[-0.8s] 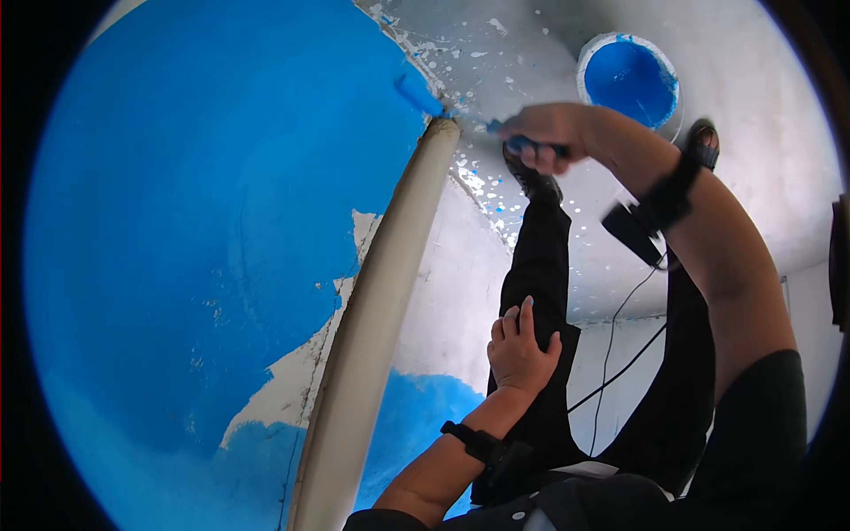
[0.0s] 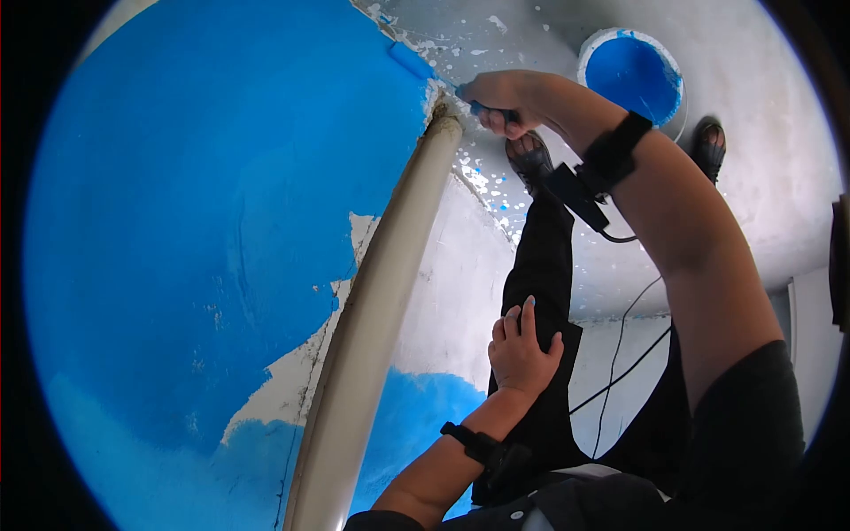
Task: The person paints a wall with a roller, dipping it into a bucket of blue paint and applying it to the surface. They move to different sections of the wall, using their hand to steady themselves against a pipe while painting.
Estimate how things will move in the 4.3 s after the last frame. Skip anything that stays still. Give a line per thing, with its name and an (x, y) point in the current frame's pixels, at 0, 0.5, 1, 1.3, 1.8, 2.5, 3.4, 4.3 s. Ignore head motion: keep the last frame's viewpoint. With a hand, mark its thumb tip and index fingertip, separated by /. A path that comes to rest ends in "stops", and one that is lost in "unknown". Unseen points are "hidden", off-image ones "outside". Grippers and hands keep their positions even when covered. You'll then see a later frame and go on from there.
small blue paint roller: (444, 84) (458, 99) (469, 120) (472, 140) (466, 161) (449, 130) (446, 307) (429, 320)
left hand: (554, 338)/(530, 301) (559, 339)/(534, 301) (557, 336)/(533, 300) (558, 336)/(534, 299) (562, 337)/(538, 302) (559, 339)/(534, 304) (559, 339)/(538, 309) (581, 345)/(555, 316)
right hand: (465, 104)/(483, 117) (475, 118)/(495, 140) (490, 145)/(508, 164) (500, 177)/(513, 197) (495, 204)/(510, 228) (481, 162)/(505, 193) (508, 376)/(527, 361) (491, 382)/(504, 366)

